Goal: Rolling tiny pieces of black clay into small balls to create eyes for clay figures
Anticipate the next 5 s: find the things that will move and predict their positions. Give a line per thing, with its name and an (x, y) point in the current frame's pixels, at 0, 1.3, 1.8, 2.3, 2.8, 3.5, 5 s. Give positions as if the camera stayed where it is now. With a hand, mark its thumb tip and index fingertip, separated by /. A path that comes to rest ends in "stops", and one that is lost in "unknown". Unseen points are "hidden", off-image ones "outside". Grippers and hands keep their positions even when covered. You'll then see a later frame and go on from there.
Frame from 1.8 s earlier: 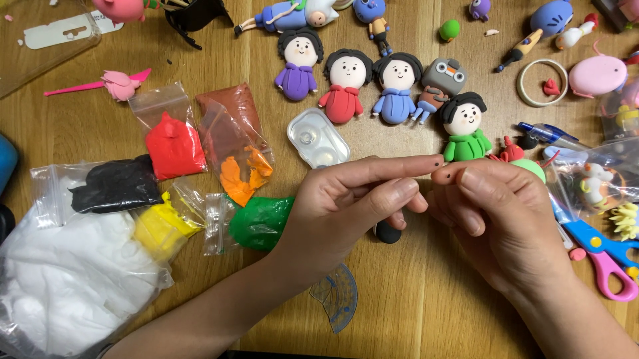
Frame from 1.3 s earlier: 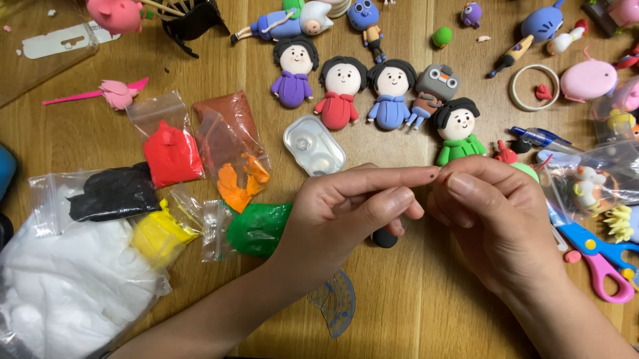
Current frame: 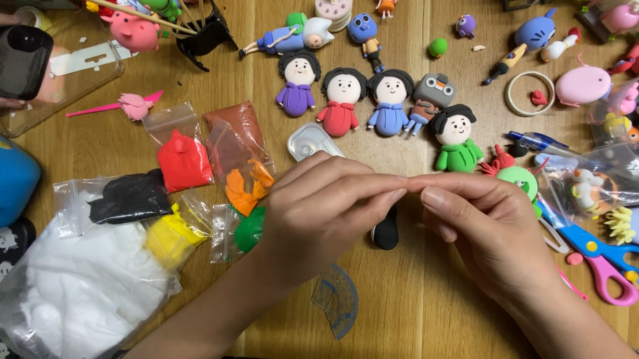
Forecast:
left hand: (400, 182)/(403, 181) (401, 193)/(394, 194) (390, 195)/(386, 203) (402, 197)/(392, 200) (408, 200)/(400, 195) (403, 194)/(398, 194) (396, 194)/(410, 188)
right hand: (427, 198)/(409, 184) (417, 207)/(406, 196) (414, 205)/(413, 200) (422, 203)/(420, 203) (427, 201)/(421, 201) (434, 199)/(427, 203) (425, 207)/(413, 197)

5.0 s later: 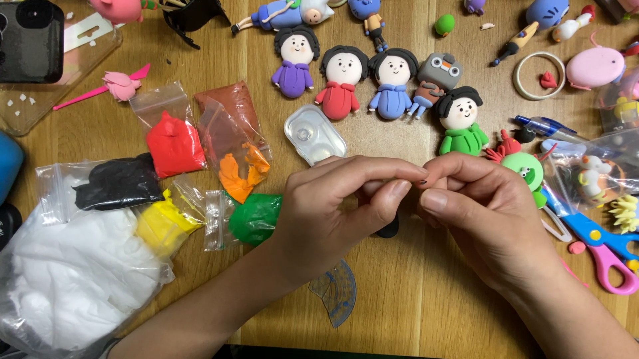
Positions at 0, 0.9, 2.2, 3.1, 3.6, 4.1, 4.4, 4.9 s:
left hand: (402, 184)/(417, 177) (402, 185)/(417, 170) (398, 188)/(408, 183) (396, 180)/(404, 179) (400, 184)/(398, 179) (396, 176)/(396, 173) (388, 168)/(401, 172) (399, 176)/(400, 171)
right hand: (430, 197)/(418, 186) (423, 197)/(424, 194) (430, 202)/(426, 204) (426, 188)/(414, 194) (436, 191)/(437, 201) (437, 179)/(430, 188) (441, 176)/(429, 189) (433, 180)/(427, 176)

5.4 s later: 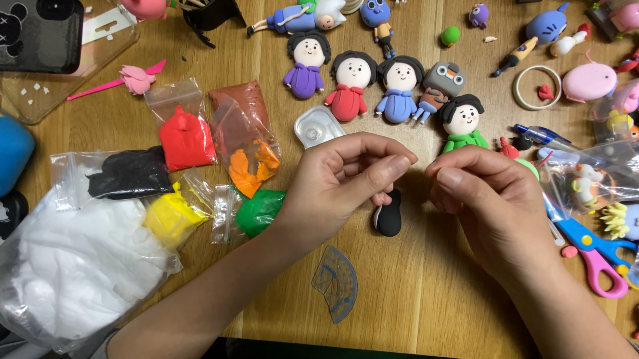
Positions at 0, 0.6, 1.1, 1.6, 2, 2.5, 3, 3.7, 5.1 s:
tiny black clay ball: hidden hidden (408, 150) (409, 139) (399, 136) (388, 133) (402, 132) hidden hidden
tiny black clay ball: hidden hidden (453, 162) (449, 145) (447, 153) hidden hidden hidden (427, 151)
left hand: (401, 166)/(408, 162) (405, 168)/(409, 167) (401, 162)/(412, 154) (388, 144)/(410, 141) (391, 151)/(397, 150) (382, 145)/(387, 133) (376, 140)/(399, 132) (392, 152)/(413, 140) (385, 137)/(395, 135)
right hand: (441, 174)/(430, 174) (442, 176)/(436, 174) (485, 174)/(445, 160) (479, 150)/(440, 145) (483, 161)/(437, 153) unknown

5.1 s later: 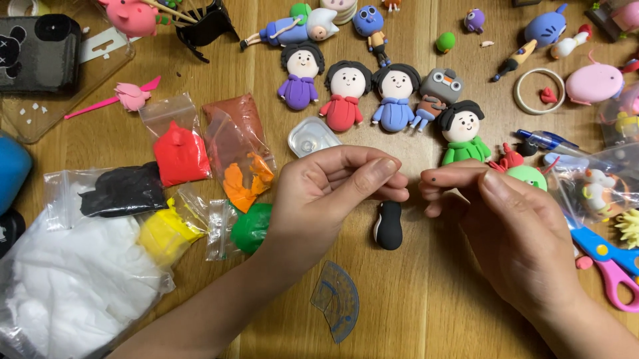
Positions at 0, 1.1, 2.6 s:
tiny black clay ball: hidden (431, 170) (404, 137)
tiny black clay ball: (433, 179) (450, 173) (444, 159)
left hand: (387, 168)/(398, 165) (395, 174)/(430, 170) (388, 189)/(403, 140)
right hand: (484, 182)/(436, 178) (496, 178)/(444, 173) (471, 190)/(439, 158)

